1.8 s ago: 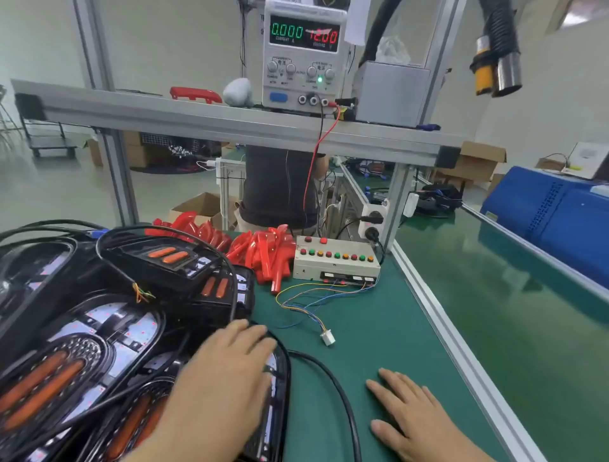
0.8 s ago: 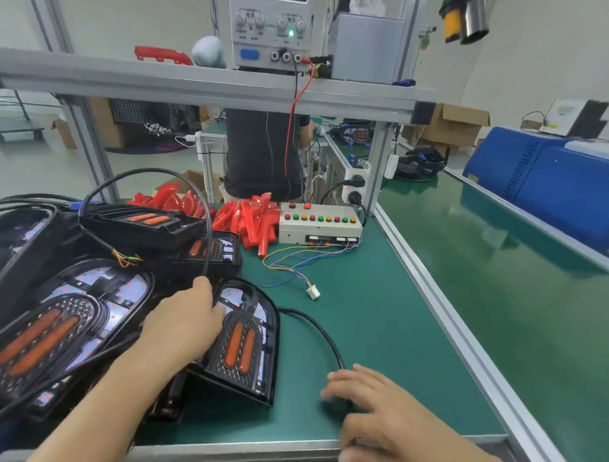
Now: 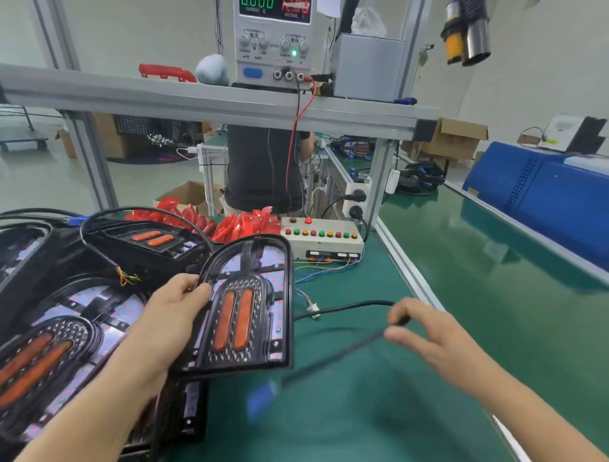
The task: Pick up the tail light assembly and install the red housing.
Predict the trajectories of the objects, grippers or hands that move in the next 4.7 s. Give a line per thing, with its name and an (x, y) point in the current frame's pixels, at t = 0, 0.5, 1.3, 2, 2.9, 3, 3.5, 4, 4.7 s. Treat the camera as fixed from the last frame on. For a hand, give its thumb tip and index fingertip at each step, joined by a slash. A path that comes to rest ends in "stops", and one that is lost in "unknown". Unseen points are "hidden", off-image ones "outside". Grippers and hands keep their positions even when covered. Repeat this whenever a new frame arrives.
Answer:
black tail light assembly with cable: (238, 312) (258, 329) (362, 312) (346, 315) (348, 302) (341, 304) (352, 306) stops
curved red plastic housing: hidden hidden hidden hidden (362, 271) (355, 289) (324, 307) stops
left hand: (210, 282)/(219, 285) (221, 286)/(234, 286) (274, 260)/(274, 264) (251, 244)/(246, 238) (323, 249)/(318, 257) (321, 268)/(316, 276) (322, 270)/(333, 271) (330, 259)/(328, 250) (325, 252)/(325, 243)
right hand: (380, 329)/(392, 333) (273, 334)/(270, 331) (371, 312)/(367, 334) (359, 300)/(363, 293) (368, 285)/(356, 276) (361, 302)/(349, 286) (330, 324)/(329, 283) (334, 356)/(339, 316) (357, 339)/(367, 342)

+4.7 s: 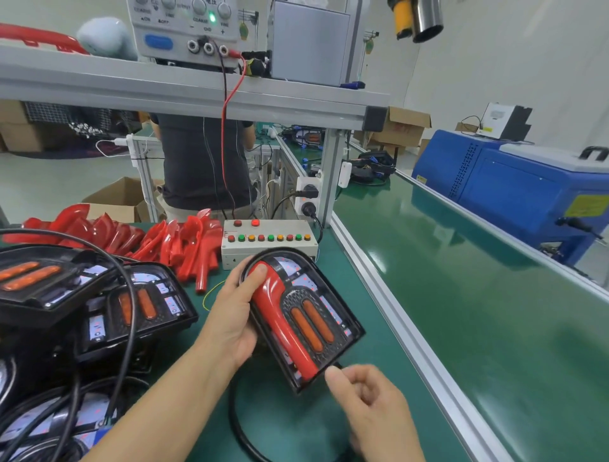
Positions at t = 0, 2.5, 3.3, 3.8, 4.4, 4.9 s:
black tail light assembly with cable: (304, 319) (320, 344) (312, 334) (311, 335) (293, 338) (296, 345)
curved red plastic housing: (279, 321) (312, 340) (303, 332) (290, 338) (263, 340) (264, 345)
curved red plastic housing: hidden hidden (312, 291) (322, 303) (320, 307) (322, 314)

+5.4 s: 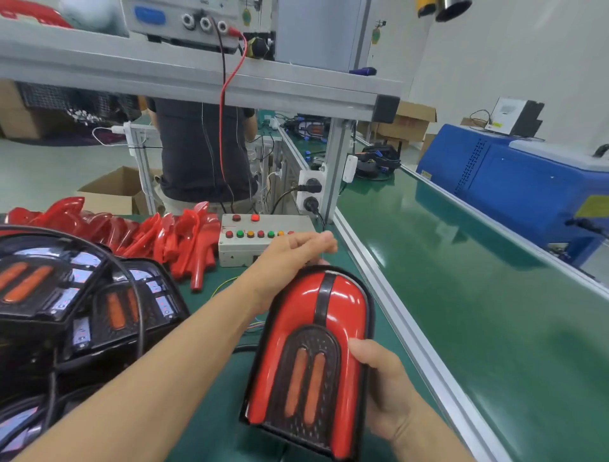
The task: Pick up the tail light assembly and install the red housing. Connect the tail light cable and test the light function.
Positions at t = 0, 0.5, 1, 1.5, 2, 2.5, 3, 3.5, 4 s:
black tail light assembly with cable: (309, 367) (428, 274) (401, 302) (387, 331) (367, 301) (383, 306) (344, 307) (341, 305) (361, 299)
curved red plastic housing: (274, 348) (410, 242) (381, 277) (359, 317) (345, 284) (364, 282) (328, 292) stops
curved red plastic housing: (353, 362) (464, 290) (434, 310) (418, 329) (391, 302) (407, 310) (371, 323) (370, 310) (369, 294)
white test connector with colored wires: hidden (297, 321) (297, 321) (297, 321) (297, 321) (297, 321) (297, 321) (306, 310) (286, 250)
left hand: (335, 242)/(340, 251) (259, 341)/(265, 329) (309, 339)/(299, 330) (289, 295)/(290, 292) (230, 239)/(238, 230) (305, 314)/(301, 317) (302, 277)/(301, 285) (295, 303)/(299, 287) (274, 255)/(283, 256)
right hand: (344, 355)/(295, 346) (531, 265)/(451, 229) (447, 277)/(417, 272) (404, 300)/(386, 314) (384, 284)/(374, 295) (400, 289)/(385, 301) (357, 269)/(353, 272) (364, 252)/(357, 246) (308, 269)/(296, 257)

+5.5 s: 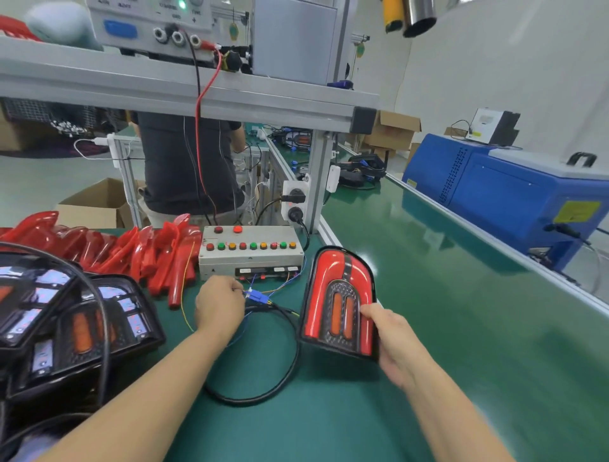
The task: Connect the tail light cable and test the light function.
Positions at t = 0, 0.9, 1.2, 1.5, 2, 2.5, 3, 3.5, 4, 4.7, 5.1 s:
black tail light assembly with cable: (340, 305) (321, 305) (322, 307) (320, 306) (318, 307) (320, 307) (321, 307) (320, 306) (322, 308) stops
curved red plastic housing: (318, 293) (297, 284) (298, 286) (294, 288) (289, 290) (295, 289) (298, 290) (295, 292) (295, 295) (304, 293) (303, 296)
curved red plastic housing: (365, 300) (348, 296) (349, 301) (345, 300) (343, 300) (347, 305) (349, 304) (346, 304) (349, 306) (355, 304) (355, 306)
white test connector with colored wires: (245, 294) (261, 303) stops
left hand: (231, 291)/(242, 291) (244, 272)/(256, 237) (217, 256)/(252, 240) (221, 260)/(254, 238) (190, 266)/(195, 254) (198, 252)/(212, 244) (196, 257)/(216, 242) (198, 256)/(216, 242) (250, 259)/(250, 235) (303, 270)/(282, 249) (289, 275)/(283, 247)
right hand: (354, 309)/(342, 310) (341, 305)/(328, 297) (341, 307)/(329, 300) (339, 303)/(325, 299) (339, 304)/(324, 299) (349, 302)/(330, 295) (355, 300)/(332, 293) (356, 297)/(329, 293) (358, 296)/(326, 295) (365, 297)/(329, 298) (366, 295)/(331, 294)

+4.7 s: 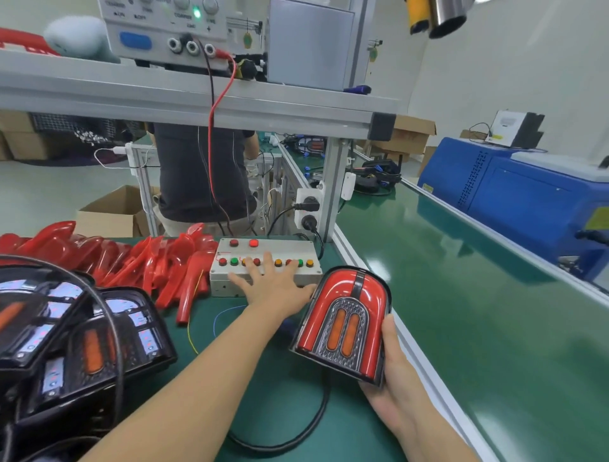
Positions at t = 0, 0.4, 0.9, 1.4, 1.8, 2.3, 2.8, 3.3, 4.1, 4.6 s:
black tail light assembly with cable: (344, 324) (342, 326) (342, 323) (346, 334) (352, 337) (360, 334) (360, 334) (375, 337) (364, 337) (431, 252)
curved red plastic housing: (320, 309) (317, 313) (317, 310) (320, 323) (325, 326) (332, 324) (336, 323) (351, 302) (347, 303) (414, 233)
curved red plastic housing: (374, 321) (374, 324) (372, 322) (377, 333) (383, 336) (389, 333) (385, 333) (390, 338) (386, 329) (454, 253)
white test connector with colored wires: (273, 316) (273, 316) (273, 316) (273, 316) (273, 316) (273, 316) (283, 310) (283, 296) (319, 283) (342, 275)
left hand: (317, 282)/(295, 259) (303, 287)/(296, 257) (284, 288)/(298, 256) (298, 283)/(300, 251) (287, 282)/(304, 256) (295, 282)/(309, 269) (285, 317)/(296, 312) (280, 302)/(292, 296) (387, 372)/(342, 294) (334, 324)/(334, 306)
right hand: (384, 313)/(345, 312) (385, 312)/(347, 308) (390, 311)/(346, 305) (387, 317)/(350, 321) (396, 314)/(368, 311) (392, 314)/(365, 323) (385, 316)/(385, 328) (286, 295)/(294, 293) (384, 322)/(389, 343) (446, 258)/(451, 257)

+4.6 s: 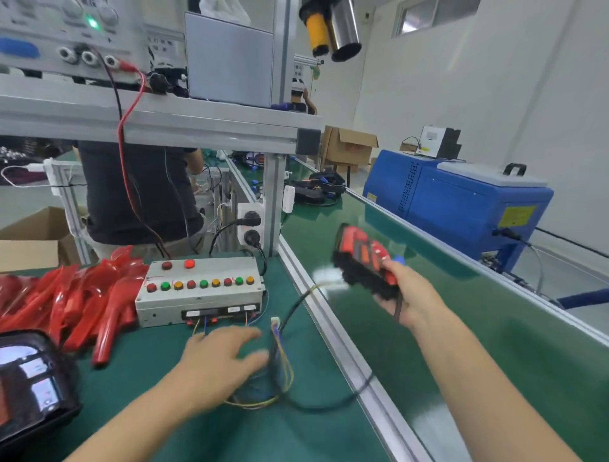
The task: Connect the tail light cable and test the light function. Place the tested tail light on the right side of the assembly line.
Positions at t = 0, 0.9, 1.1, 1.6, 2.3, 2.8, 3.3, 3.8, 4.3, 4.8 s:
black tail light assembly with cable: (364, 259) (386, 271) stops
curved red plastic housing: (347, 242) (375, 256) stops
curved red plastic housing: (383, 259) (403, 278) stops
white test connector with colored wires: (276, 324) (276, 324) (276, 324) (276, 324) (315, 323) (264, 323) (245, 332) stops
black tail light assembly with cable: (14, 395) (14, 395) (14, 395) (14, 395) (14, 395) (14, 395) (14, 395) outside (16, 397) (139, 312)
left hand: (270, 342)/(272, 323) (290, 338)/(298, 310) (281, 352)/(293, 346) (267, 351)/(297, 332) (261, 335)/(264, 352) (198, 346)/(216, 346) (74, 271)/(105, 269) (45, 318)/(67, 317) outside outside
right hand: (378, 264)/(382, 262) (310, 292)/(309, 289) (293, 296)/(303, 299) (293, 310)/(304, 307) (334, 260)/(328, 260) (282, 364)/(251, 335) (260, 371)/(213, 356) (23, 389)/(31, 417) (53, 394)/(20, 410) (156, 340)/(131, 330)

